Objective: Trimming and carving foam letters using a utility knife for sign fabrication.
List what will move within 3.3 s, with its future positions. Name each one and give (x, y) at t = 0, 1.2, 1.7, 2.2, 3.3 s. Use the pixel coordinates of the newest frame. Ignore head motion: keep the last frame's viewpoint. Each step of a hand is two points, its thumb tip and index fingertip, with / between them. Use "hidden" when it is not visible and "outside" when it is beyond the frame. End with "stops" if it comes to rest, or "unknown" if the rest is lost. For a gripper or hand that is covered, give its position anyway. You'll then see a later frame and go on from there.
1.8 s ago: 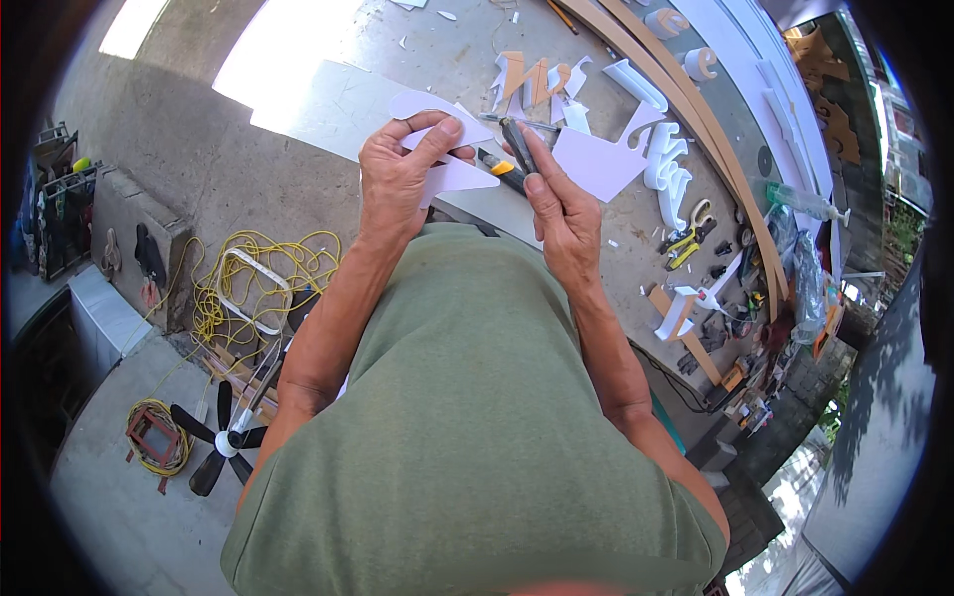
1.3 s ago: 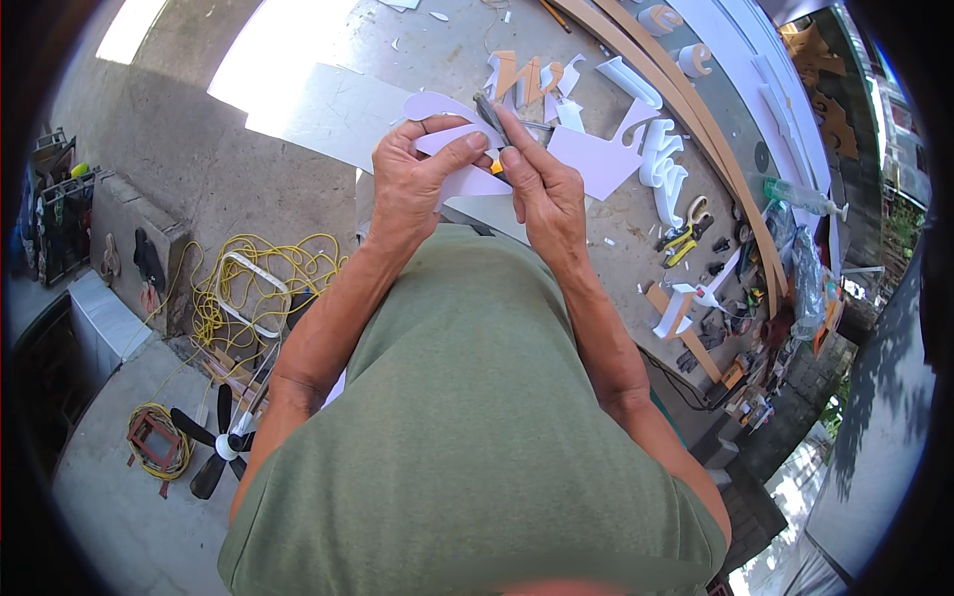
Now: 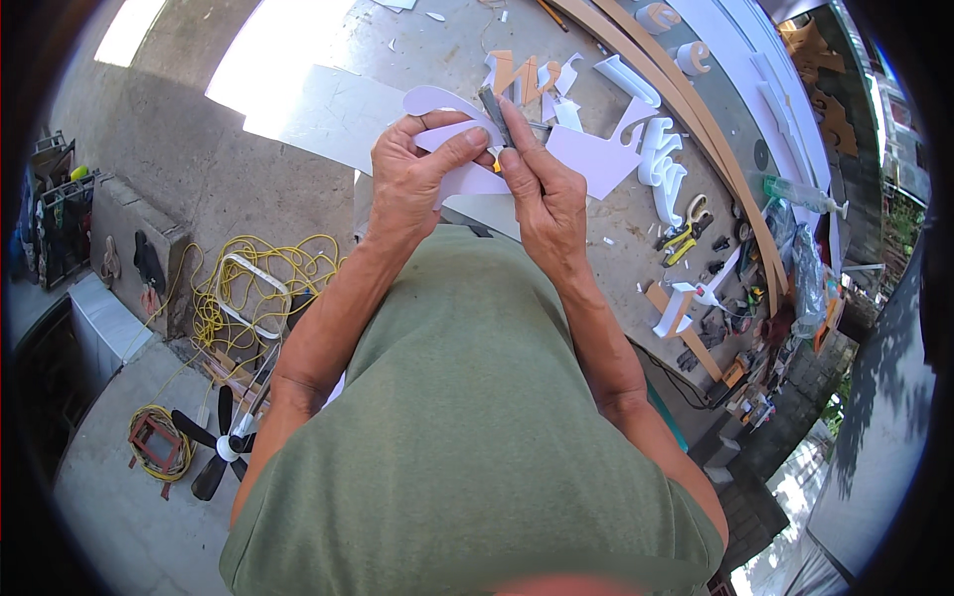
white foam letter W: (459, 142) (460, 169) (456, 177) (458, 175) (455, 164)
dark sandpaper stick: (495, 115) (515, 151) stops
left hand: (474, 133)/(464, 115) (465, 144)/(474, 142) (464, 149)/(469, 147) (469, 154)/(470, 144) (469, 155)/(470, 145)
right hand: (504, 164)/(506, 113) (524, 184)/(523, 152) (526, 187)/(524, 155) (529, 193)/(532, 159) (526, 192)/(535, 153)

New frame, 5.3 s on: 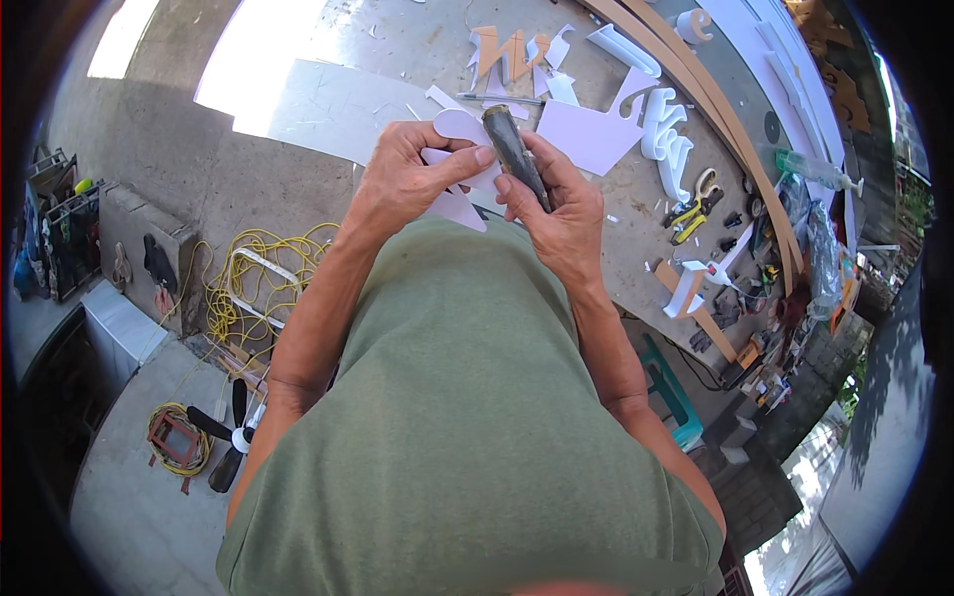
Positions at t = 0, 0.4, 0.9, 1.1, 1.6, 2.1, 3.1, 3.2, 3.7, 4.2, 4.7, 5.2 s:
white foam letter W: (458, 171) (453, 177) (466, 159) (480, 156) (479, 151) (485, 180) (496, 211) (504, 222) (572, 294) (597, 319) (587, 298) (593, 298)
dark sandpaper stick: (514, 153) (514, 152) (521, 143) (530, 144) (614, 205) stops
white glue bottle with long nozzle: (717, 274) (717, 274) (717, 274) (717, 274) (717, 274) (717, 274) (698, 240) (650, 229) (644, 274) (661, 299) (699, 326) (705, 334)
left hand: (488, 155)/(483, 161) (453, 128)/(463, 144) (460, 131)/(474, 137) (476, 150)/(490, 138) (484, 167)/(492, 141) (488, 185)/(479, 163) (497, 212)/(469, 174) (492, 217)/(489, 205) (573, 279)/(564, 246) (616, 298)/(613, 293) (609, 283)/(600, 279) (612, 281)/(606, 280)
right hand: (501, 183)/(513, 134) (499, 178)/(509, 136) (500, 168)/(512, 132) (520, 158)/(527, 132) (641, 229)/(661, 228) (704, 275)/(723, 288) (690, 245)/(696, 230) (645, 239)/(651, 217) (639, 294)/(644, 256) (656, 316)/(667, 282) (689, 339)/(712, 315) (694, 347)/(717, 327)

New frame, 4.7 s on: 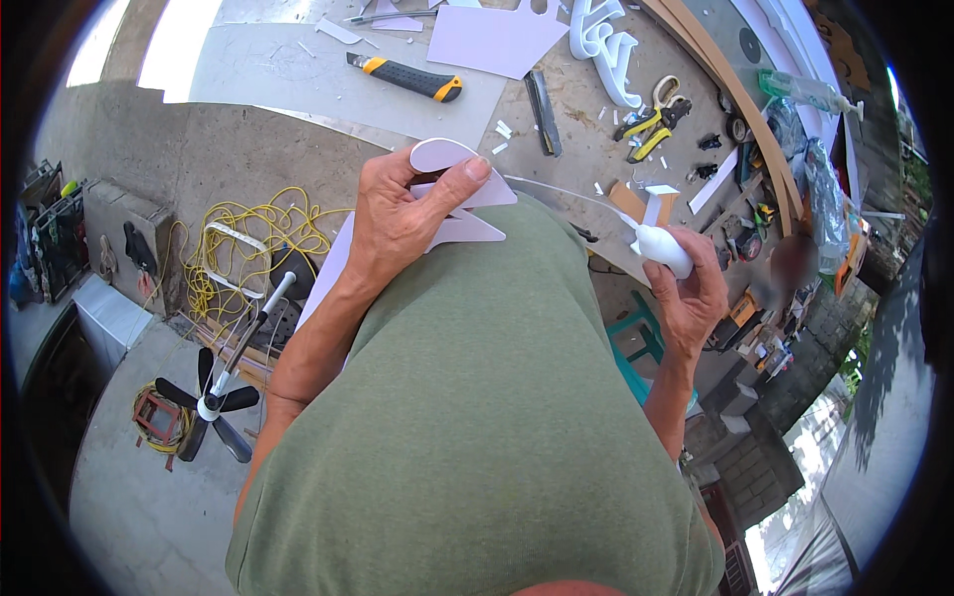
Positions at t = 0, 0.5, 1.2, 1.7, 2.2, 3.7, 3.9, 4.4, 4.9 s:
white glue bottle with long nozzle: (662, 249) (669, 259) (675, 254) (675, 253) (674, 251) (674, 250) (674, 250) (675, 251) (684, 234)
left hand: (482, 168)/(481, 171) (486, 165)/(490, 171) (482, 158)/(487, 166) (483, 157)/(488, 165) (486, 155)/(491, 164) (485, 157)/(492, 162) (485, 158)/(491, 162) (482, 159)/(487, 161) (474, 141)/(480, 149)

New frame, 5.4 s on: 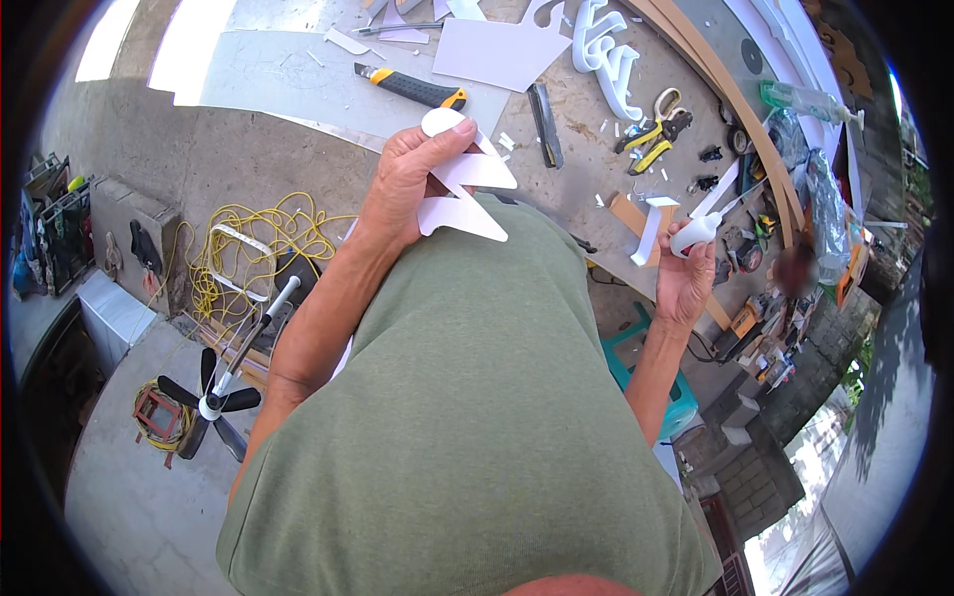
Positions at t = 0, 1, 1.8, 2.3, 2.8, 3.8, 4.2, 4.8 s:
white foam letter W: (465, 176) (472, 205) (488, 269) (463, 128) (470, 140) (486, 146) stops
white glue bottle with long nozzle: (695, 235) (703, 236) (717, 239) (714, 252) (709, 247) (701, 245) stops
left hand: (464, 127)/(477, 144) (489, 138)/(511, 140) (569, 184)/(581, 199) (445, 65)/(465, 63) (458, 79)/(467, 71) (482, 89)/(484, 80) (481, 88)/(488, 81) (473, 84)/(494, 84)
right hand: (704, 249)/(699, 223) (712, 251)/(708, 224) (724, 254)/(724, 228) (691, 261)/(727, 239) (686, 254)/(724, 230) (681, 253)/(718, 230) stops

